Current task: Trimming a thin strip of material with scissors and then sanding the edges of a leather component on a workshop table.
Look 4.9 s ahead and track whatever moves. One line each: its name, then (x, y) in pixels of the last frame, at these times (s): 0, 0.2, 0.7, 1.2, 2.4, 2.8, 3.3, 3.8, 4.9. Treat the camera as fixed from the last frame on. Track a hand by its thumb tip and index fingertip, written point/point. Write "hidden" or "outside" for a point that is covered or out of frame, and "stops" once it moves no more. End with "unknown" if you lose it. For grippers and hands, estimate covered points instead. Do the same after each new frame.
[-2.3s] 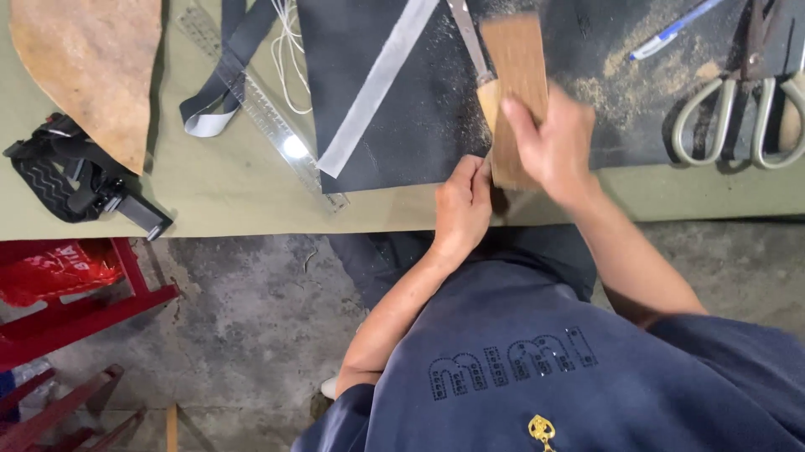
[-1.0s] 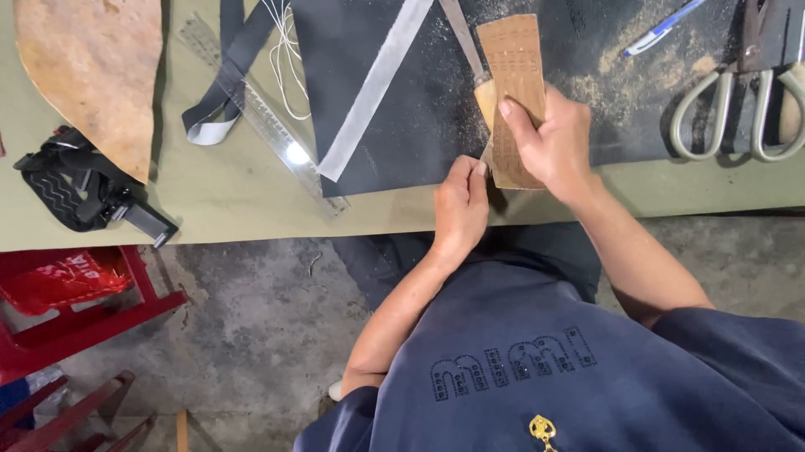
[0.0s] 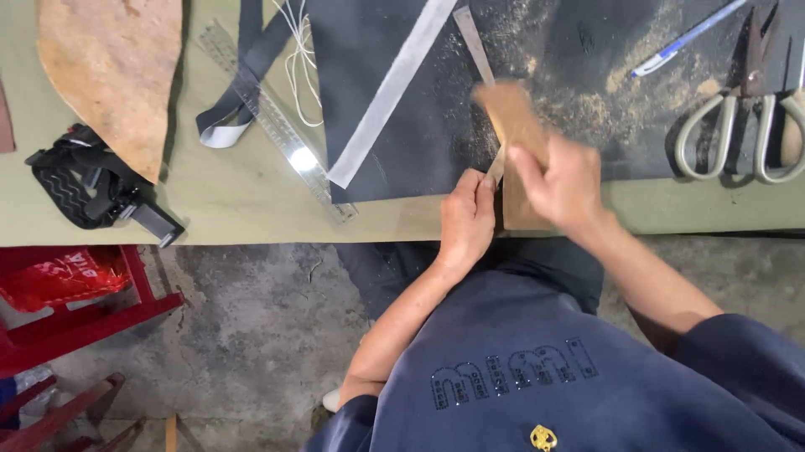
brown sandpaper sheet: (521, 151) (529, 106) (536, 113) (626, 86) (539, 84) (565, 70) (552, 68) (577, 62) (562, 74)
thin tan leather strip: (497, 163) (499, 161) (501, 169) (503, 167) (496, 169) (502, 169) (496, 183) (490, 179) (504, 171)
left hand: (487, 180)/(487, 200) (487, 179)/(488, 197) (494, 182)/(494, 198) (499, 196)/(493, 183) (492, 176)/(504, 191) (491, 186)/(505, 199) (487, 201)/(503, 193) (479, 198)/(496, 193) (495, 185)/(511, 198)
right hand: (515, 149)/(541, 171) (528, 100)/(536, 117) (517, 122)/(518, 114) (598, 94)/(604, 69) (527, 93)/(540, 115) (552, 79)/(563, 69) (536, 66)/(547, 64) (565, 52)/(571, 53) (553, 58)/(566, 81)

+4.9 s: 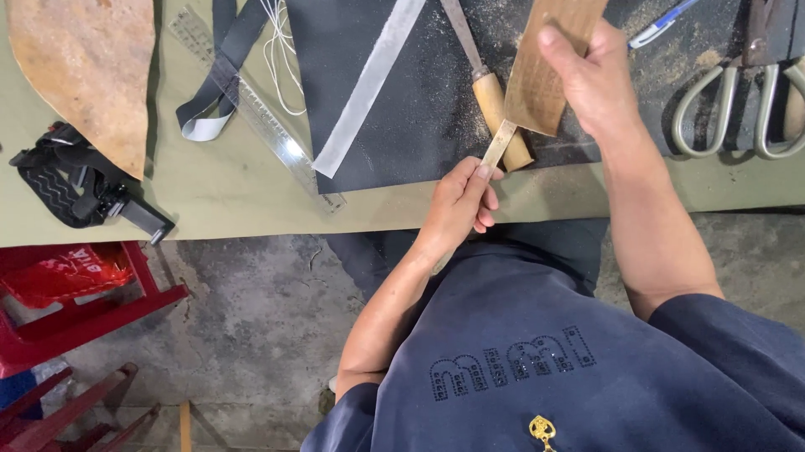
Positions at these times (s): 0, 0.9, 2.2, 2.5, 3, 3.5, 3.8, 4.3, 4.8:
brown sandpaper sheet: (551, 48) (525, 74) (524, 111) (625, 53) (610, 35) (528, 81) (612, 59) (533, 44) (606, 84)
thin tan leather strip: (493, 153) (490, 160) (501, 153) (513, 134) (513, 142) (496, 155) (500, 131) (481, 136) (517, 122)
left hand: (484, 168)/(501, 182) (491, 158)/(499, 175) (495, 161)/(490, 181) (494, 159)/(502, 180) (485, 174)/(494, 191) (482, 172)/(484, 187) (461, 189)/(465, 208) (452, 193)/(457, 203) (486, 169)/(492, 188)
right hand: (541, 31)/(555, 55) (515, 76)/(527, 84) (522, 107)/(538, 126) (587, 61)/(602, 23) (585, 21)/outside (515, 78)/(537, 86) (572, 76)/(582, 55) (522, 31)/(545, 61) (562, 91)/(568, 68)

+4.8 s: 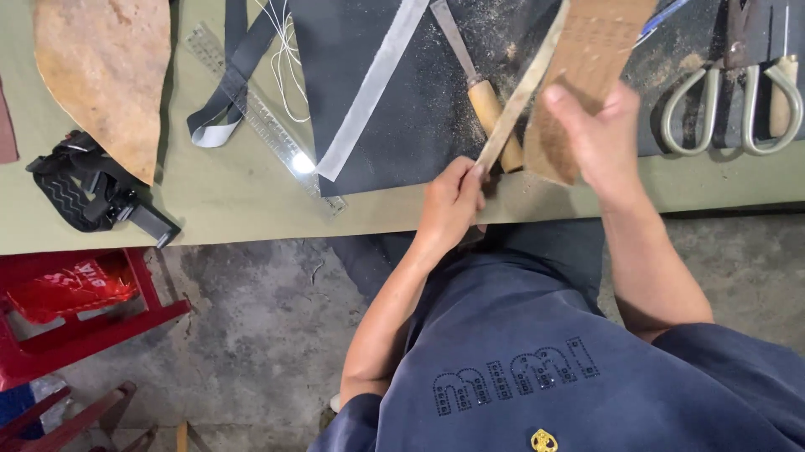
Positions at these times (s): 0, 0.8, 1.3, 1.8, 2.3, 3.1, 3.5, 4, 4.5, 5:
brown sandpaper sheet: (584, 82) (570, 82) (585, 86) (578, 86) (540, 113) (514, 99) (557, 81) (580, 55) (616, 33) (574, 54)
thin tan leather strip: (506, 123) (511, 130) (511, 101) (498, 107) (493, 144) (480, 152) (499, 129) (492, 140) (515, 102) (505, 126)
left hand: (477, 169)/(484, 187) (493, 154)/(491, 176) (479, 151)/(484, 168) (452, 165)/(457, 175) (478, 163)/(481, 177) (471, 169)/(466, 189) (476, 162)/(485, 180) (479, 156)/(488, 175) (477, 165)/(494, 173) (478, 172)/(492, 181)
right hand: (544, 90)/(548, 69) (538, 89)/(573, 116) (558, 102)/(564, 96) (549, 99)/(556, 96) (507, 125)/(517, 118) (500, 102)/(513, 105) (525, 101)/(521, 83) (541, 74)/(558, 61) (551, 63)/(564, 47) (538, 63)/(553, 42)

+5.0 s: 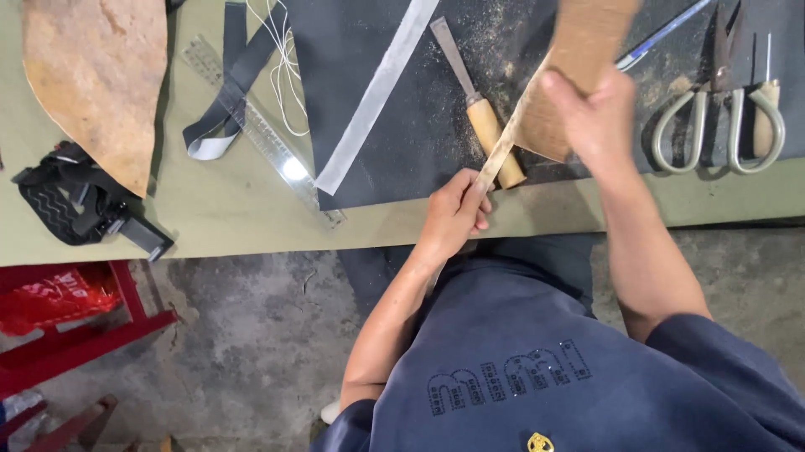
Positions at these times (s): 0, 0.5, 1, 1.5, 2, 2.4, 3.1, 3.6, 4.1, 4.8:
brown sandpaper sheet: (574, 73) (534, 88) (515, 133) (497, 107) (502, 82) (491, 110) (524, 58) (534, 86) (518, 128) (521, 89)
thin tan leather strip: (506, 141) (492, 163) (486, 161) (477, 163) (493, 168) (537, 76) (488, 151) (493, 134) (489, 148) (488, 154)
right hand: (538, 80)/(553, 60) (512, 90)/(521, 90) (506, 134)/(531, 159) (495, 96)/(501, 101) (497, 69)/(515, 102) (479, 95)/(501, 118) (514, 42)/(517, 64) (518, 75)/(539, 107) (504, 130)/(517, 150) (508, 82)/(519, 102)

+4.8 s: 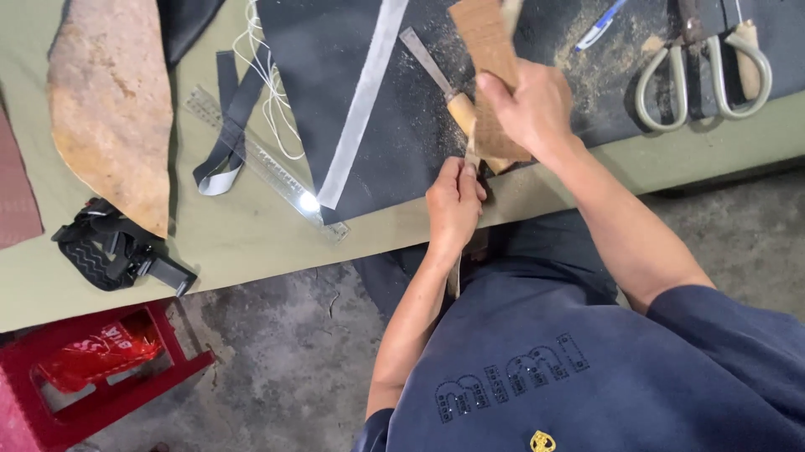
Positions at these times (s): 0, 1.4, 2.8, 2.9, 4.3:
brown sandpaper sheet: (494, 78) (488, 126) (517, 83) (522, 63) (515, 61)
thin tan leather strip: (473, 144) (495, 68) (488, 152) (490, 145) (493, 135)
left hand: (467, 166)/(477, 181) (469, 167)/(477, 178) (484, 160)/(493, 172) (484, 165)/(492, 178) (486, 157)/(492, 175)
right hand: (480, 74)/(495, 91) (477, 124)/(502, 149) (501, 78)/(506, 91) (509, 54)/(509, 57) (502, 61)/(520, 80)

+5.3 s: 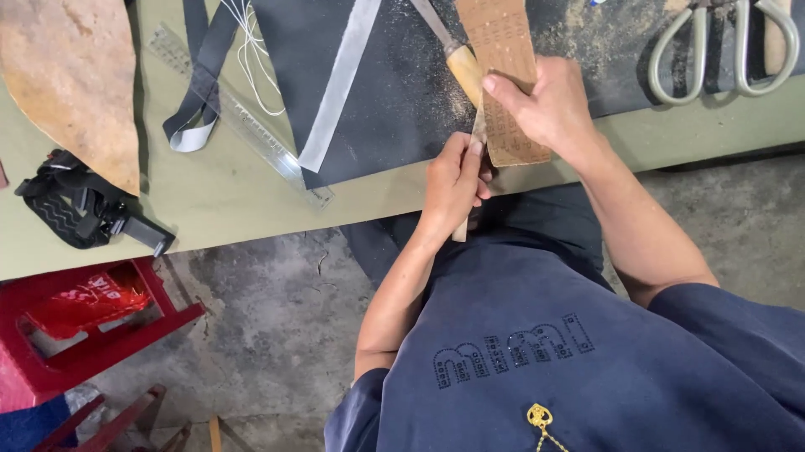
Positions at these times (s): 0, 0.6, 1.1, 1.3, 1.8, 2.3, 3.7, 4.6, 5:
brown sandpaper sheet: (506, 78) (504, 92) (502, 72) (530, 47) (506, 83) (497, 59) (524, 72) (505, 14) (509, 12)
thin tan leather strip: (479, 126) (481, 136) (519, 13) (491, 80) (480, 98) (476, 141) (491, 29) (489, 104) (489, 105)
left hand: (476, 145)/(482, 159) (477, 136)/(483, 151) (476, 133)/(483, 150) (474, 129)/(484, 145) (472, 127)/(480, 141) (471, 143)/(485, 142) (472, 88)/(479, 88) (478, 95)/(491, 96) (478, 97)/(487, 112)
right hand: (491, 81)/(511, 98) (487, 92)/(515, 113) (485, 64)/(518, 96) (511, 42)/(536, 76) (491, 79)/(523, 109) (486, 50)/(513, 79) (495, 80)/(502, 70) (485, 7)/(510, 20) outside/(507, 19)

